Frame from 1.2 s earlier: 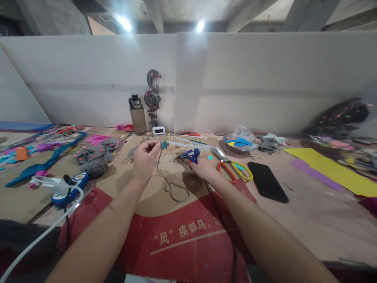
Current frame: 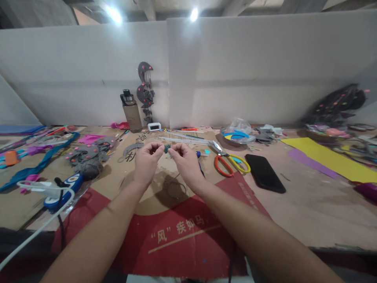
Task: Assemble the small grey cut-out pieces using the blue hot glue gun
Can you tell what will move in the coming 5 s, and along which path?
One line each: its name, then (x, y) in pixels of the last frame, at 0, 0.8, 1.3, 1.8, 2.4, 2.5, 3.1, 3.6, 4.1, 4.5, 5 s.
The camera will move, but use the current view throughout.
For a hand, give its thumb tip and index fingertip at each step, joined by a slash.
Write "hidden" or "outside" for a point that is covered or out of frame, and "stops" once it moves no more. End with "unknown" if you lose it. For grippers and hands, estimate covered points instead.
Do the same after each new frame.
small teal cut-out with grey yarn: (167, 148) (168, 150) (168, 152) (173, 155) (174, 156) (174, 157) (174, 155) (175, 155) (172, 154) (175, 155) (176, 156)
left hand: (164, 146)/(164, 147) (167, 148)/(166, 150) (167, 149)/(166, 151) (172, 151)/(171, 152) (175, 153)/(174, 153) (174, 153)/(174, 153) (173, 151)/(174, 151) (174, 152)/(172, 152) (172, 151)/(170, 153) (176, 153)/(173, 153) (177, 155)/(174, 154)
right hand: (170, 148)/(171, 151) (171, 148)/(173, 152) (172, 148)/(176, 148) (176, 151)/(177, 152) (176, 154)/(177, 155) (176, 154)/(177, 156) (178, 152)/(178, 155) (177, 152)/(176, 154) (176, 153)/(175, 151) (179, 153)/(179, 155) (178, 153)/(179, 157)

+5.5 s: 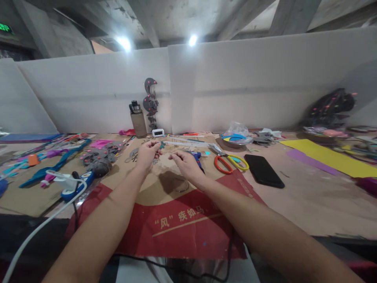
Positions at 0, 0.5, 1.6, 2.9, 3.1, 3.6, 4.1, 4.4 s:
blue hot glue gun: (196, 156) (191, 156) (180, 141) (178, 143) (178, 143) (186, 150) (194, 154) hidden
small teal cut-out with grey yarn: (162, 145) (155, 139) (160, 141) (159, 142) (159, 142) (160, 142) (171, 146) (172, 145)
left hand: (163, 143)/(161, 144) (154, 139)/(152, 139) (159, 141)/(158, 142) (159, 140)/(159, 142) (159, 140)/(158, 141) (160, 141)/(158, 142) (170, 146)/(169, 145) (170, 145)/(170, 144)
right hand: (172, 156)/(168, 161) (190, 155)/(196, 158) (179, 153)/(177, 148) (177, 155)/(177, 151) (178, 155)/(177, 150) (188, 157)/(190, 158) (172, 152)/(178, 144) (175, 149)/(178, 147)

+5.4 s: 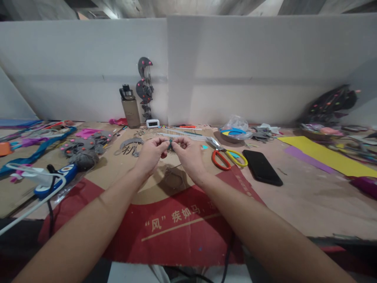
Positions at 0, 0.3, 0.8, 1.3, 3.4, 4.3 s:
small teal cut-out with grey yarn: (170, 144) (175, 145) (173, 146) (173, 146) (150, 134) (153, 137)
left hand: (172, 142)/(171, 143) (175, 144)/(175, 143) (173, 145)/(172, 146) (173, 146)/(171, 147) (151, 133)/(148, 134) (154, 136)/(151, 138)

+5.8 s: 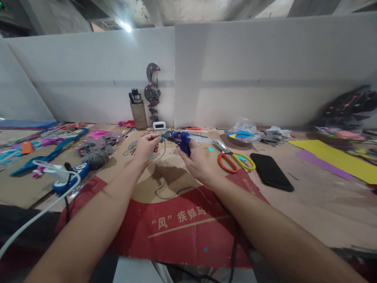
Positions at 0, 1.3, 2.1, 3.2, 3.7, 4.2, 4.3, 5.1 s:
blue hot glue gun: (181, 139) (186, 136) (184, 150) stops
small teal cut-out with grey yarn: (162, 138) (161, 138) (170, 142) (178, 146) (178, 147) (176, 144) (176, 144) (167, 135)
left hand: (163, 137)/(160, 140) (163, 138)/(159, 140) (170, 141)/(168, 142) (176, 144)/(174, 144) (178, 145)/(176, 144) (177, 143)/(174, 143) (176, 143)/(174, 143) (166, 136)/(164, 136)
right hand: (181, 150)/(180, 143) (182, 147)/(183, 139) (184, 146)/(188, 143) (181, 147)/(181, 149) (181, 145)/(183, 149) (180, 147)/(180, 151) (179, 148)/(180, 151) (186, 143)/(189, 152)

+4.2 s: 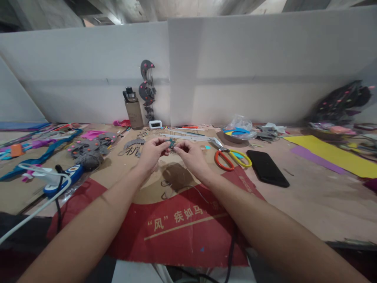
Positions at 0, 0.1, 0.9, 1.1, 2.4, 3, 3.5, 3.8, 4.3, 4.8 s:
blue hot glue gun: (180, 150) (180, 150) (180, 150) (185, 151) (179, 137) (178, 138) (179, 138) (178, 138) (190, 136) (187, 146)
small teal cut-out with grey yarn: (172, 143) (172, 143) (162, 135) (161, 134) (157, 133) (158, 133) (158, 134) (158, 134) (157, 133) (160, 137)
left hand: (172, 142)/(170, 142) (172, 142)/(170, 142) (162, 136)/(159, 135) (161, 135)/(159, 133) (157, 134)/(155, 134) (158, 134)/(156, 134) (158, 134)/(155, 135) (158, 134)/(156, 135) (157, 134)/(155, 133) (161, 136)/(158, 139)
right hand: (176, 147)/(176, 150) (175, 147)/(176, 150) (182, 142)/(186, 151) (186, 152)/(191, 149) (176, 147)/(175, 141) (176, 148)/(175, 141) (176, 148)/(175, 141) (176, 148)/(175, 141) (184, 144)/(185, 142) (186, 151)/(190, 153)

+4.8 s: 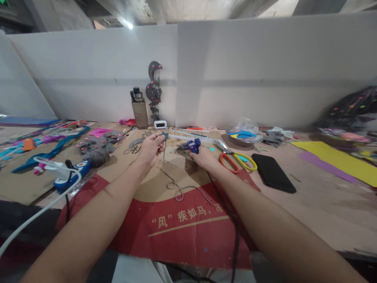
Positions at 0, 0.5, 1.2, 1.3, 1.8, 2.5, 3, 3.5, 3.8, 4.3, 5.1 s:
blue hot glue gun: (191, 146) (201, 149) (201, 149) (201, 149) (201, 149) hidden hidden hidden hidden hidden hidden
small teal cut-out with grey yarn: (166, 136) (171, 139) (177, 142) (177, 142) (178, 145) (179, 145) (176, 146) (178, 147) (177, 149) (178, 149) (162, 139)
left hand: (167, 136)/(164, 138) (173, 139)/(170, 140) (178, 142)/(176, 143) (178, 142)/(175, 143) (180, 146)/(177, 146) (180, 146)/(177, 148) (178, 144)/(173, 147) (179, 147)/(175, 151) (179, 148)/(176, 150) (181, 149)/(177, 148) (164, 138)/(161, 140)
right hand: (191, 152)/(194, 154) (177, 151)/(181, 143) (179, 146)/(182, 145) (179, 145)/(181, 145) (180, 145)/(181, 146) (180, 146)/(183, 149) (179, 148)/(180, 150) (181, 148)/(181, 152) (179, 151)/(181, 150) (181, 149)/(182, 151) (180, 148)/(179, 152)

